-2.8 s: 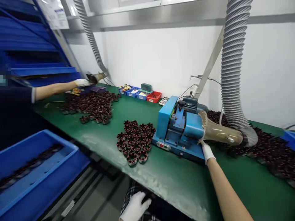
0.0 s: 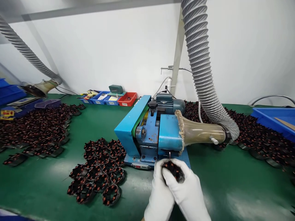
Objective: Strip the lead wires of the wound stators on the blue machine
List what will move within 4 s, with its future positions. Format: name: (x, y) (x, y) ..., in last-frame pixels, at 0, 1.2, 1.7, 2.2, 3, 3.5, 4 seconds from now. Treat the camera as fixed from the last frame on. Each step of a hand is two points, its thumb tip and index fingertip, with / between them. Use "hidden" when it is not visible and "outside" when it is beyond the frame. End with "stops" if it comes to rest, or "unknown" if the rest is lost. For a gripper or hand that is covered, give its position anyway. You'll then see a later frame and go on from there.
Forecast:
black stator with copper windings: (173, 172) (175, 210) (175, 207) (168, 164) (173, 196) (171, 198) (176, 204)
left hand: (170, 171)/(168, 161) outside/(179, 188) outside/(181, 188) (168, 162)/(167, 155) (180, 210)/(175, 178) (163, 202)/(173, 190) (170, 206)/(186, 197)
right hand: (165, 167)/(167, 161) (211, 179)/(201, 185) (203, 165)/(197, 161) (163, 163)/(165, 154) (183, 190)/(177, 182) (172, 219)/(171, 182) (196, 182)/(193, 189)

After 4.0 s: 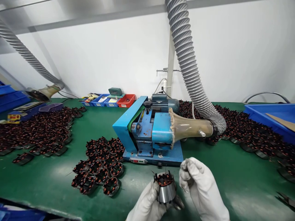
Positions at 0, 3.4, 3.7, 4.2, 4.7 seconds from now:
black stator with copper windings: (165, 187) hidden (163, 167) (161, 156) (163, 159)
right hand: (180, 166)/(179, 173) (186, 155)/(183, 153) (157, 169)/(162, 156) (158, 151)/(159, 148) (160, 157)/(162, 151)

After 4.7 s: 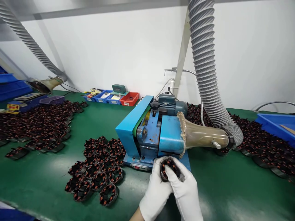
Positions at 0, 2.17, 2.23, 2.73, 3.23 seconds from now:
black stator with copper windings: (169, 169) hidden hidden hidden (30, 157)
black stator with copper windings: (109, 194) (109, 194) (109, 194) (109, 194) (119, 202)
right hand: (166, 168)/(167, 159) (170, 198)/(167, 192) (170, 198)/(168, 192) (171, 202)/(168, 196) (162, 200)/(156, 193)

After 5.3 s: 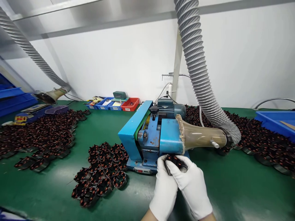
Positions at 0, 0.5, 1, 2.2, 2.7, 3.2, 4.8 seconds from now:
black stator with copper windings: (174, 165) (172, 165) (175, 184) (173, 204) (181, 220) (178, 215) (173, 212)
left hand: (176, 167)/(169, 158) (174, 167)/(168, 158) (173, 184)/(168, 172) outside/(173, 187) outside/(179, 194) outside/(174, 192) outside/(186, 201)
right hand: (168, 161)/(170, 159) (166, 161)/(170, 160) (168, 181)/(174, 171) (204, 190)/(207, 216) (202, 173)/(199, 174) (200, 162)/(196, 161) (180, 191)/(185, 203)

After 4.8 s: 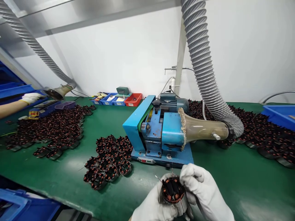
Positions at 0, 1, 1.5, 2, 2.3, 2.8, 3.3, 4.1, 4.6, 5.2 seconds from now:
black stator with copper windings: (173, 192) (177, 191) (174, 180) (172, 173) (171, 170) (170, 155) (170, 159) (127, 211) (39, 178) (48, 152)
black stator with copper windings: (97, 182) (97, 182) (97, 182) (97, 182) (97, 182) (97, 182) (97, 182) (97, 182) (97, 182) (146, 196)
left hand: (176, 200)/(186, 186) (171, 193)/(183, 180) unknown
right hand: (180, 175)/(184, 185) (195, 166)/(194, 184) (192, 174)/(185, 178) (198, 161)/(193, 159) (168, 177)/(175, 159) (168, 155)/(171, 148) (169, 164)/(172, 154) unknown

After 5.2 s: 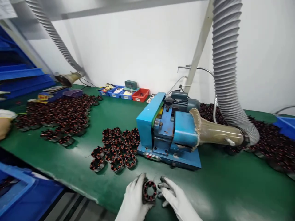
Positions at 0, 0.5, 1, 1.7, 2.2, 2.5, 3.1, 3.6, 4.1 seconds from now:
black stator with copper windings: (149, 191) (189, 194) (183, 156) (185, 181) (184, 183) (189, 189) (191, 200) (187, 190) (183, 157)
left hand: (145, 202)/(144, 178) (189, 215)/(194, 182) (180, 158)/(176, 150) (191, 192)/(186, 166) (187, 190)/(187, 176) (177, 176)/(199, 186) (206, 218)/(191, 180) (194, 202)/(189, 171) (183, 158)/(182, 150)
right hand: (164, 184)/(161, 179) (194, 167)/(198, 179) (175, 155)/(178, 150) (189, 179)/(185, 166) (204, 196)/(201, 180) (189, 210)/(188, 177) (218, 179)/(207, 173) (204, 170)/(201, 160) (176, 153)/(178, 149)

